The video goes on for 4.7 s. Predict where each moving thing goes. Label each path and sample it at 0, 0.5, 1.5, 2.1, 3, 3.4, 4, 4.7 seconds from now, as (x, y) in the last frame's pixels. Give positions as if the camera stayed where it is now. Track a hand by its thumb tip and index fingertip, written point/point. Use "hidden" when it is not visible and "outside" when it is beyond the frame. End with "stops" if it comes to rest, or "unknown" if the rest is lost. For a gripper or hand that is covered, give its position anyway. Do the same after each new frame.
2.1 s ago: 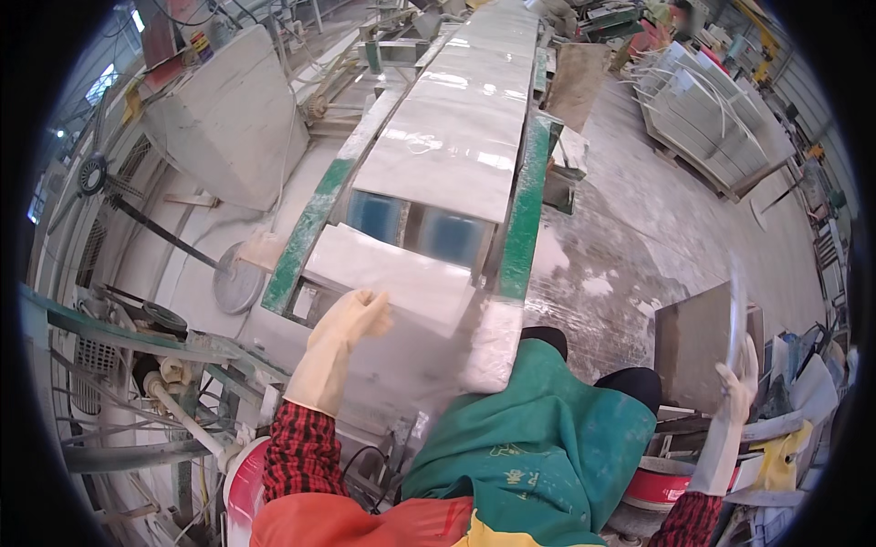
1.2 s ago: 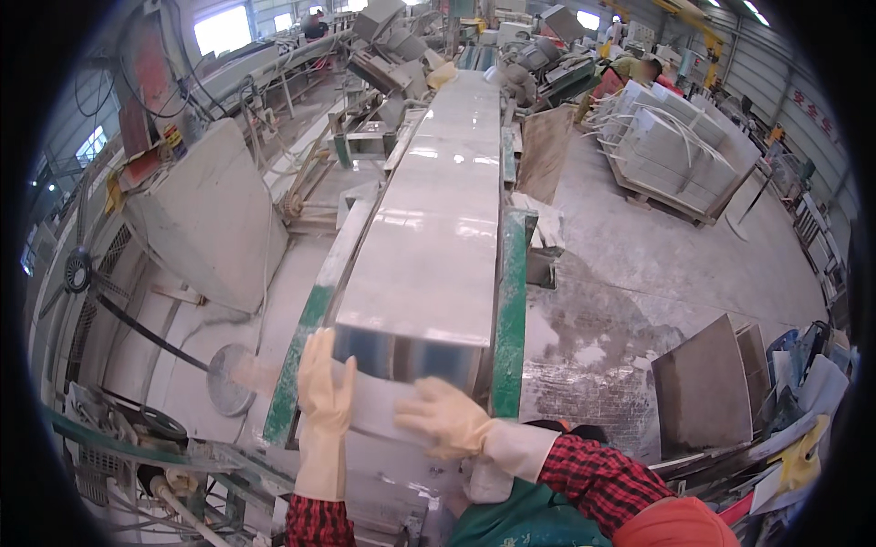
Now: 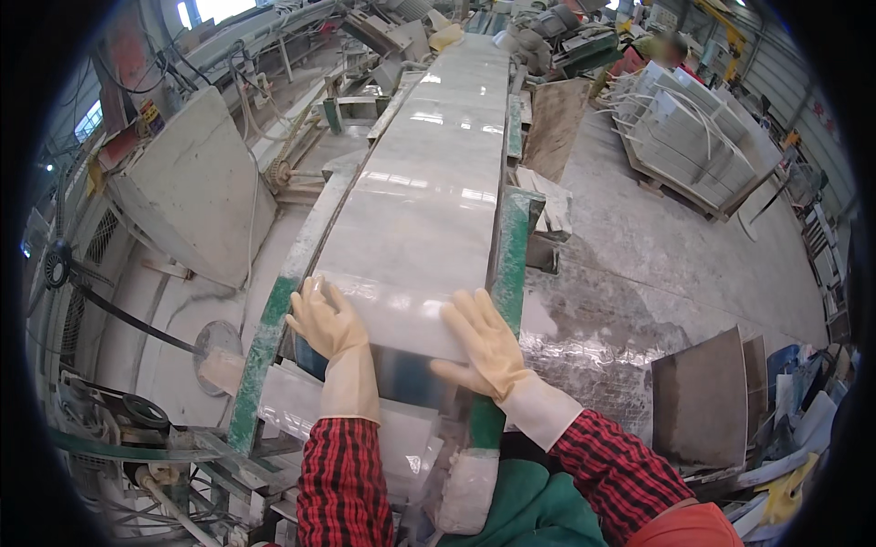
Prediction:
white marble tile: (393, 325) (399, 319) (386, 315) (392, 311) (403, 255) (396, 294) stops
white marble tile: hidden hidden hidden hidden (737, 531) (718, 545) (734, 532) (735, 531)
left hand: (332, 286)/(321, 278) (368, 286)/(361, 267) (409, 281)/(406, 287) (415, 279)/(410, 285) (392, 253)/(384, 241) (421, 261)/(406, 257) (414, 267)/(410, 264) (414, 264)/(412, 263)
right hand: (446, 361)/(453, 310) (446, 360)/(450, 311) (507, 323)/(519, 301) (512, 324)/(527, 306) (703, 534)/outside (703, 543)/outside (706, 536)/(717, 543) (703, 539)/(708, 545)

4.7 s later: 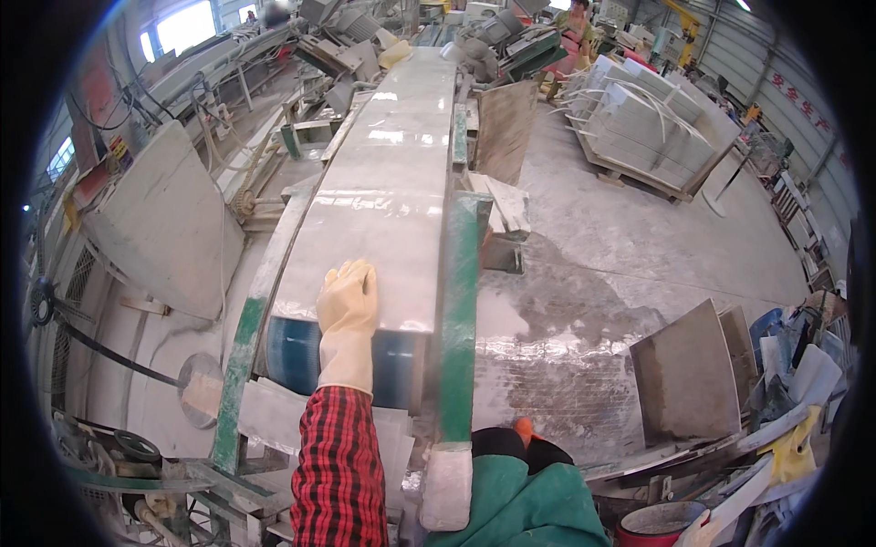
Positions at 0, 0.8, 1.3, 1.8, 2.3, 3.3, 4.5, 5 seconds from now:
white marble tile: (356, 301) (355, 294) (353, 292) (358, 289) (357, 287) (364, 283) stops
white marble tile: (742, 496) (742, 495) (742, 492) (740, 499) (748, 492) (363, 357) (348, 337) (353, 333)
left hand: (370, 272)/(368, 272) (371, 266)/(367, 272) (368, 265)/(365, 269) (371, 261)/(368, 268) (375, 259)/(372, 264) (343, 359)/(344, 351) (313, 334)/(320, 371) (343, 351)/(343, 341)
right hand: (709, 509)/(715, 515) (712, 511)/(715, 518) (709, 512)/(718, 516) (709, 517)/(721, 519) (738, 494)/(736, 495) (446, 404)/(415, 370) (423, 366)/(434, 322) (427, 370)/(443, 336)

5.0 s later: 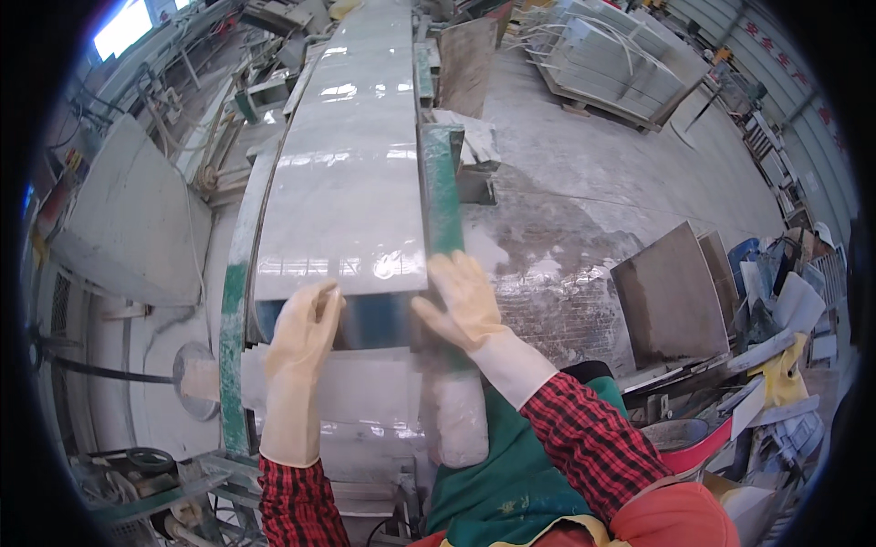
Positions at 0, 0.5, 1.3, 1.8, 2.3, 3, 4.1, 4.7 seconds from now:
white marble tile: (342, 276) (358, 262) stops
white marble tile: hidden hidden (749, 410) (749, 407) (747, 408) (748, 414) (754, 397) (644, 258)
left hand: (335, 297)/(333, 287) (465, 326)/(454, 307) (465, 292)/(449, 260) (463, 291)/(454, 256) (464, 289)/(456, 257) (465, 290)/(458, 258) (465, 286)/(464, 269) (544, 280)/(533, 260)
right hand: (422, 303)/(434, 265) (688, 357)/(702, 350) (718, 420)/(730, 422) (723, 412)/(731, 416) (721, 414)/(729, 418) (721, 418)/(727, 419) (747, 401)/(741, 402) (644, 326)/(644, 273)

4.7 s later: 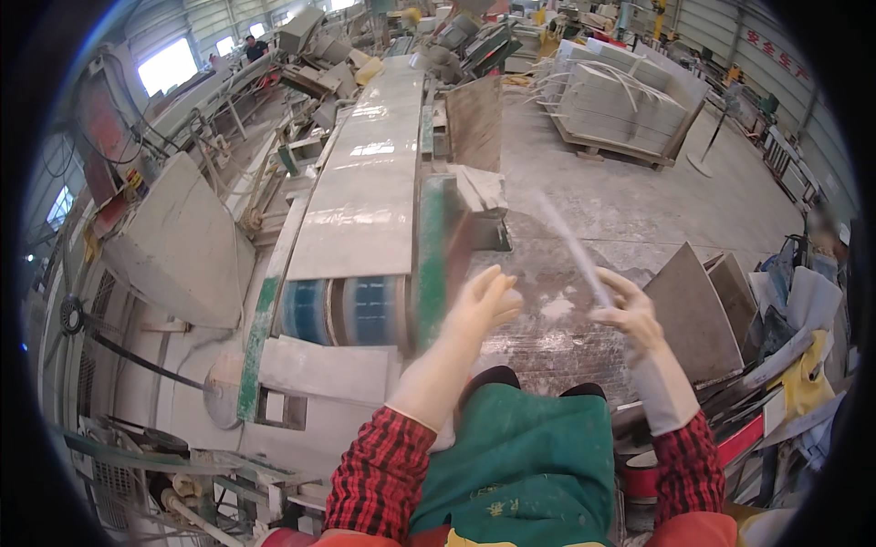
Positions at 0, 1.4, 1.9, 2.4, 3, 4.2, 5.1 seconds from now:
white marble tile: (576, 252) (345, 292) (346, 291) (351, 290) (359, 272) stops
left hand: (499, 283)/(497, 272) (344, 303)/(338, 299) (339, 300)/(335, 296) (338, 292)/(344, 304) (426, 307)/(416, 286) (454, 298)/(462, 285) (453, 297)/(456, 284)
right hand: (596, 320)/(598, 275) (721, 415)/(736, 405) (715, 417)/(730, 405) (710, 418)/(727, 406) (738, 412)/(752, 413) (749, 417)/(762, 417) (741, 420)/(750, 421)

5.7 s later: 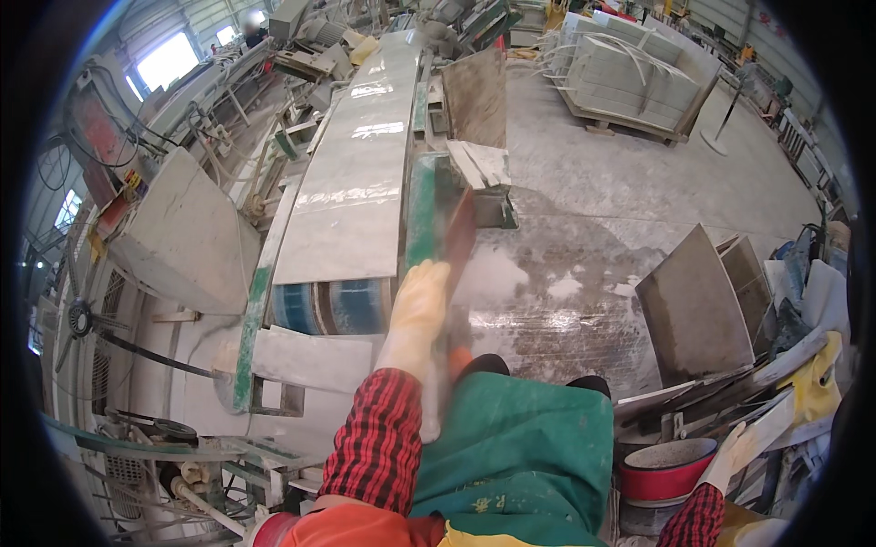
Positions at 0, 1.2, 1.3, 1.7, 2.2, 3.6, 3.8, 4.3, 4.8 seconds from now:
white marble tile: (765, 429) (764, 433) (764, 434) (762, 438) (761, 434) (411, 259) (352, 271) (338, 281) (339, 281)
left hand: (443, 282)/(449, 268) (443, 284)/(448, 266) (443, 285)/(448, 266) (445, 283)/(450, 267) (444, 285)/(448, 269) (416, 266)/(416, 254) (339, 286)/(334, 278) (329, 295)/(321, 291) (328, 289)/(324, 285)
right hand: (745, 427)/(755, 429) (732, 431)/(748, 431) (731, 431)/(747, 431) (725, 433)/(742, 432) (724, 433)/(743, 432) (484, 311)/(456, 262) (435, 304)/(414, 256) (670, 324)/(681, 297) (720, 397)/(734, 381)

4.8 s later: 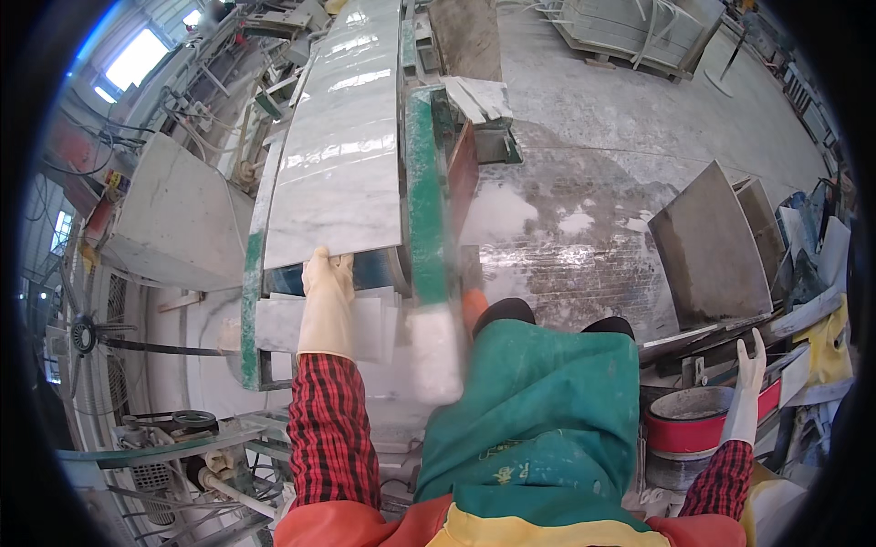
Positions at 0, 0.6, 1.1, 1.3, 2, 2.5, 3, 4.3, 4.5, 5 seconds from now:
white marble tile: (333, 237) (333, 230) (334, 229) (338, 225) (332, 226) (336, 216) stops
left hand: (323, 247)/(319, 244) (316, 243)/(321, 240) (324, 240)/(329, 242) (324, 238)/(329, 240) (316, 239)/(324, 242) (438, 238)/(443, 212) (442, 241)/(448, 214) stops
right hand: (741, 342)/(754, 327) (737, 358)/(750, 343) (739, 352)/(751, 335) (745, 355)/(758, 339) (760, 380)/(774, 377) (772, 368)/(777, 368) (772, 377)/(780, 380) (766, 380)/(774, 381) stops

